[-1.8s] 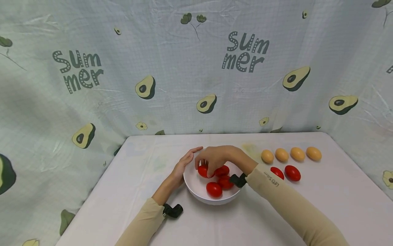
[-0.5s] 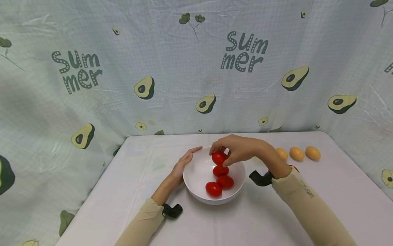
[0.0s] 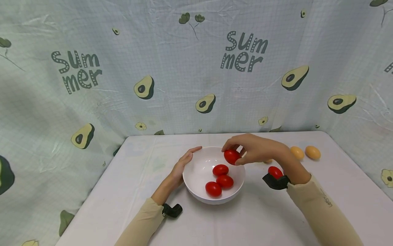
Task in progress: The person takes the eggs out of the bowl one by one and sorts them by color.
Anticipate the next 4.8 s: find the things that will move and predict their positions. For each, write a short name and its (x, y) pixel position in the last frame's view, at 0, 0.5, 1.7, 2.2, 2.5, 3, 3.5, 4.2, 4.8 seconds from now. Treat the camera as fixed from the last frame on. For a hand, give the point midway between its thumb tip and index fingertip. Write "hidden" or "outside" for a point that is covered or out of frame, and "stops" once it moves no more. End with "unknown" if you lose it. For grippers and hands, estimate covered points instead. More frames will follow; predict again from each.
red egg: (232, 156) (251, 156) (290, 158) (302, 161) (311, 164) (311, 168) stops
right hand: (226, 159) (245, 159) (285, 160) (295, 161) (304, 162) (307, 167) (306, 168) (306, 168) (306, 163)

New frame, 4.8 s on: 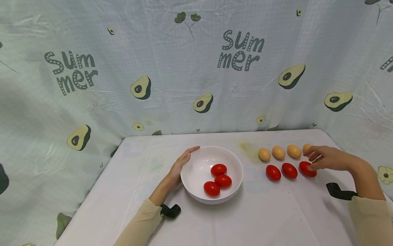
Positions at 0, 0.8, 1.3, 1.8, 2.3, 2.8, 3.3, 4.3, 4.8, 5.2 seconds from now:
red egg: (219, 169) (219, 169) (219, 169) (219, 169) (219, 169) (219, 169) (219, 169) (212, 171) stops
right hand: (304, 162) (278, 149) (264, 151) (251, 156) (233, 155) (217, 162) (210, 169) (207, 176) stops

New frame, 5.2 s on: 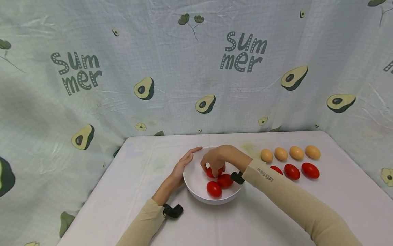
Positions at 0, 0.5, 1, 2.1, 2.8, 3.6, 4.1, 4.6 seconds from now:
red egg: (214, 172) (215, 166) (223, 159) (259, 159) (276, 159) (293, 156) (302, 156) (313, 155)
right hand: (208, 177) (210, 170) (219, 163) (252, 162) (269, 161) (285, 158) (294, 156) (306, 155)

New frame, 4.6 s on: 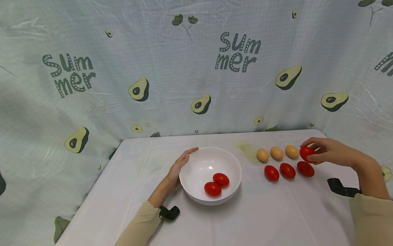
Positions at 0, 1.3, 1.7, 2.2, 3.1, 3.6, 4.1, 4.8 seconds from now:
red egg: (308, 154) (324, 166) (324, 167) (323, 167) (322, 168) (319, 170) (315, 172) (315, 172)
right hand: (300, 154) (320, 163) (320, 164) (320, 164) (319, 164) (319, 161) (303, 149) (277, 145)

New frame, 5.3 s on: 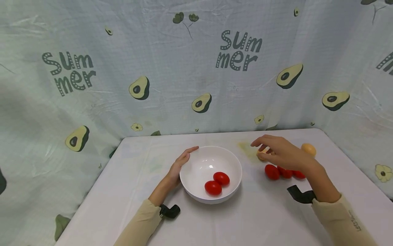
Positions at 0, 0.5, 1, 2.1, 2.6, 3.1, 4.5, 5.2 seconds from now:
red egg: (222, 178) (222, 178) (222, 178) (222, 180) (221, 176) (217, 169) (280, 138) (326, 144)
right hand: (251, 152) (219, 162) (211, 171) (212, 180) (213, 178) (209, 171) (273, 139) (317, 140)

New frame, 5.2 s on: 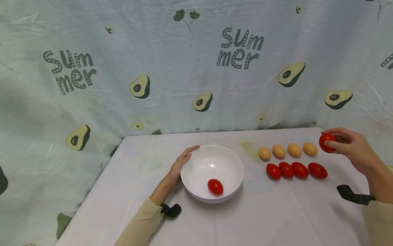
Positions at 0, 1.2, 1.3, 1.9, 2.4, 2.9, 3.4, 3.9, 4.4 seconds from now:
red egg: (328, 143) (332, 169) (332, 170) (329, 170) (329, 171) (329, 171) (329, 171) (329, 171) hidden

